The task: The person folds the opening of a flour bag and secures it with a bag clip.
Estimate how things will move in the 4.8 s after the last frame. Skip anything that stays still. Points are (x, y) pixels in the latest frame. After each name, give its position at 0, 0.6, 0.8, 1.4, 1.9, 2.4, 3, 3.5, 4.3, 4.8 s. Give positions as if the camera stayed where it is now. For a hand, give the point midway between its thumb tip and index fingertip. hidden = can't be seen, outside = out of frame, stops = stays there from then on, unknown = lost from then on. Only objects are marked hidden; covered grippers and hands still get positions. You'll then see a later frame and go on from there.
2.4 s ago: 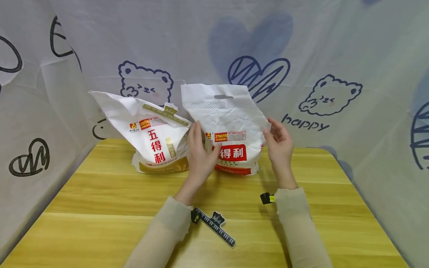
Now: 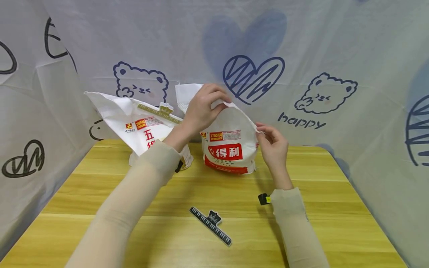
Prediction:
right hand: (254, 130) (251, 130) (254, 129) (254, 129) (253, 130) (254, 131) (256, 133) (257, 143) (222, 186) (210, 204)

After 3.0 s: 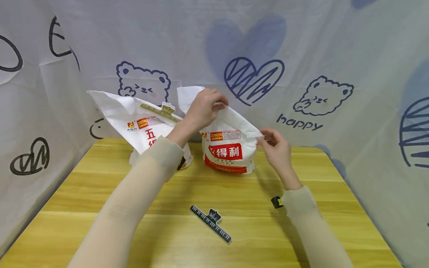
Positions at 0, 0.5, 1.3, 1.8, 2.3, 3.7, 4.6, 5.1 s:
black piano-key bag clip: (211, 223) (211, 223) (211, 223) (211, 223) (212, 223) (215, 214) (220, 200) (224, 192)
right hand: (256, 134) (257, 143) (222, 184) (210, 202) (208, 211) (214, 204) (220, 192) (226, 184)

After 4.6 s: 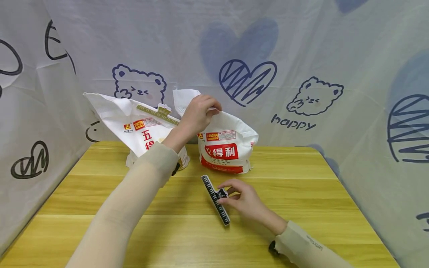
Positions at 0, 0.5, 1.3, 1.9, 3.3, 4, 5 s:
black piano-key bag clip: (217, 199) (221, 191) (233, 171) (241, 156) (243, 123) (244, 116) (236, 122)
right hand: (217, 191) (222, 183) (235, 166) (244, 152) (245, 120) (245, 112) (238, 118)

